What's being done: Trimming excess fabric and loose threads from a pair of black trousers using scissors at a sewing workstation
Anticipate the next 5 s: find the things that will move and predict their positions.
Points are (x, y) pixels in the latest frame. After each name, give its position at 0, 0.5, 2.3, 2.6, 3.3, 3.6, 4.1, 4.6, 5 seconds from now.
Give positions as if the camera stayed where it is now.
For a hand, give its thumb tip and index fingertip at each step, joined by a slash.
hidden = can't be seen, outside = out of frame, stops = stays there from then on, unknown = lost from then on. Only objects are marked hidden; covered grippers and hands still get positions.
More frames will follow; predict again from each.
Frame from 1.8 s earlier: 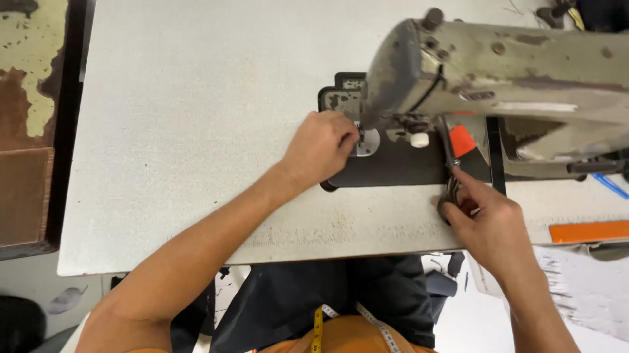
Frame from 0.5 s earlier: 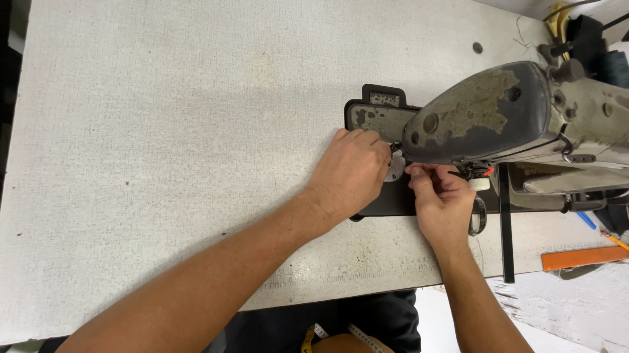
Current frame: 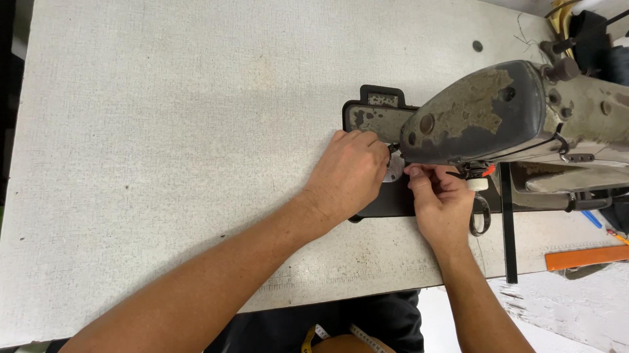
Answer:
dark grey rectangular fabric piece: hidden hidden hidden hidden hidden hidden (297, 338) outside outside
left hand: (385, 158)/(380, 156) (388, 157)/(381, 157) (419, 230)/(406, 236) (422, 267)/(413, 267) (403, 193)/(393, 192) (403, 190)/(398, 188) (294, 311)/(270, 279) outside outside

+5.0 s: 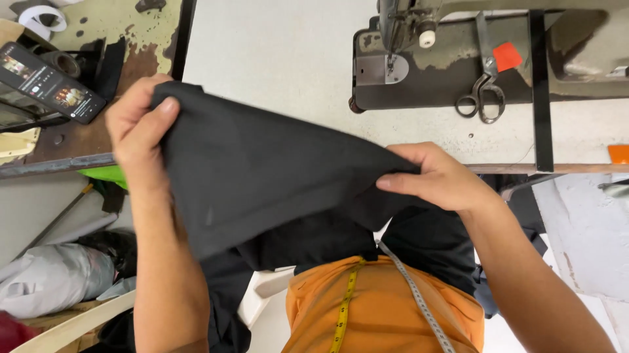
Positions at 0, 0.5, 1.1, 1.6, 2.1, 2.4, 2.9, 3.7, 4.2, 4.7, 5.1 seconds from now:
dark grey rectangular fabric piece: (270, 167) (314, 144) (243, 124) (251, 106) (333, 137) (323, 139) (258, 96) (294, 119) (285, 104) stops
black trouser panel: (324, 230) (382, 170) (383, 176) (384, 225) (384, 225) (384, 225) (384, 225) (384, 225) (384, 225) (384, 225) (414, 236)
left hand: (180, 105)/(183, 102) (320, 139)/(314, 124) (189, 63)/(188, 96) (258, 104)/(261, 100) (325, 156)/(315, 117) (311, 137)/(304, 132) (202, 98)/(216, 74) (298, 116)/(289, 85) (333, 97)/(320, 63) (361, 205)/(371, 196) (409, 244)/(408, 218)
right hand: (378, 183)/(362, 170) (402, 129)/(395, 117) (448, 162)/(442, 155) (477, 250)/(462, 228) (387, 145)/(392, 101) (377, 111)/(380, 101) (373, 71)/(364, 57) (384, 144)/(384, 125) (392, 89)/(400, 59) (495, 196)/(491, 185) (458, 249)/(457, 215)

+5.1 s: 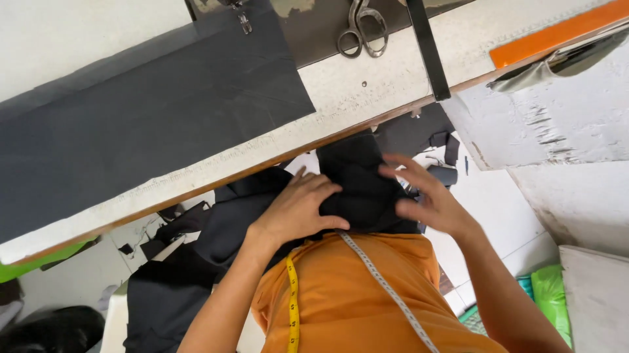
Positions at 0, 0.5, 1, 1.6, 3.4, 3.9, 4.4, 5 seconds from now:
black trouser panel: (349, 201) (357, 194) (365, 165) (339, 221) (297, 179) (218, 178) outside (105, 65)
left hand: (346, 219)/(337, 189) (329, 193)/(318, 168) (295, 206)/(300, 184) (232, 229)/(217, 216) (130, 349)/(137, 312) outside outside (87, 197)/(117, 183)
right hand: (392, 209)/(381, 171) (432, 169)/(430, 184) (463, 127)/(463, 159) (469, 121)/(471, 162) unknown

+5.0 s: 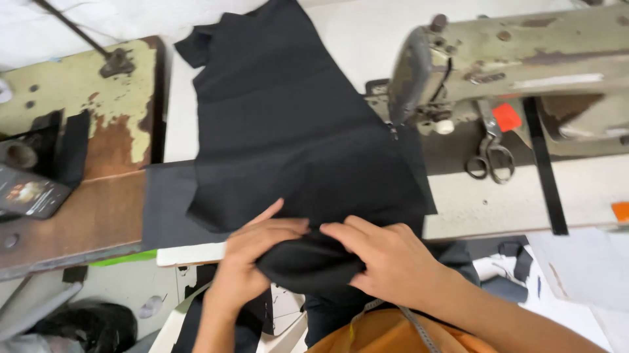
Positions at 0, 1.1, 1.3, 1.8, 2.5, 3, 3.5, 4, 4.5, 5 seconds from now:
black trouser panel: (295, 147) (288, 145) (287, 153) (294, 134) (281, 158) (279, 157) (279, 157) (276, 154) stops
left hand: (278, 247)/(300, 242) (353, 172)/(365, 160) (350, 165)/(373, 147) (265, 206)/(293, 181) (357, 151)/(365, 142) (379, 169)/(376, 146) (346, 176)/(370, 156) (364, 178)/(377, 175) (368, 173)/(376, 174) (361, 176)/(368, 171)
right hand: (355, 268)/(325, 238) (409, 207)/(423, 216) (415, 192)/(420, 170) (359, 227)/(358, 218) (428, 195)/(443, 154) (380, 228)/(385, 190) (378, 228)/(406, 209) (377, 234)/(383, 208) (381, 233)/(383, 213) (379, 226)/(389, 196)

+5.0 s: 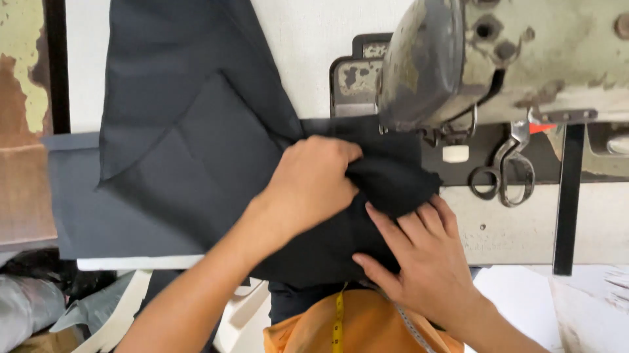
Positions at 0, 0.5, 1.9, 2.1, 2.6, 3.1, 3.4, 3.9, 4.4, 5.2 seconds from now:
dark grey rectangular fabric piece: (113, 226) (113, 226) (113, 226) (113, 226) (113, 226) (115, 244) (115, 245) (117, 252) (119, 250) (123, 246)
black trouser panel: (226, 142) (227, 143) (220, 132) (219, 133) (224, 144) (225, 163) (225, 164) (220, 158) stops
left hand: (340, 183)/(352, 173) (343, 179)/(343, 182) (357, 182)/(361, 179) (355, 182)/(362, 179) (335, 172)/(359, 156) (366, 161)/(357, 105) (337, 164)/(356, 156) (347, 155)/(344, 160) (364, 171)/(367, 169) (343, 160)/(348, 162)
right hand: (355, 255)/(374, 216) (355, 254)/(371, 207) (358, 251)/(363, 221) (357, 251)/(367, 223) (356, 269)/(372, 218) (364, 281)/(378, 231) (364, 280)/(379, 231) (371, 278)/(382, 229) (358, 280)/(373, 230) (363, 277)/(373, 232)

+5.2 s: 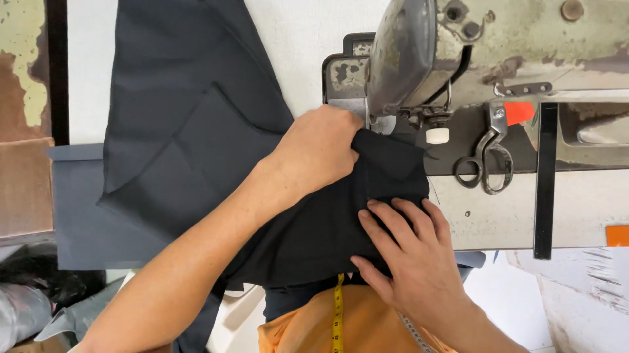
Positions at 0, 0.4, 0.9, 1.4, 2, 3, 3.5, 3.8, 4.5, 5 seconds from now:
black trouser panel: (216, 142) (226, 148) (228, 144) (228, 138) (230, 143) (230, 135) (233, 148) (230, 147) (226, 137) (226, 140)
left hand: (334, 150)/(338, 152) (359, 245)/(357, 247) (347, 219)/(357, 223) (345, 223)/(350, 230) (348, 213)/(362, 208) (331, 207)/(353, 181) (366, 191)/(352, 183) (346, 191)/(357, 175) (367, 205)/(366, 210) (354, 200)/(367, 203)
right hand: (353, 258)/(363, 216) (351, 259)/(368, 224) (365, 252)/(384, 221) (360, 256)/(380, 228) (353, 255)/(374, 228) (351, 252)/(379, 228) (353, 255)/(373, 211) (352, 256)/(372, 211) (354, 259)/(372, 229) (356, 251)/(375, 223)

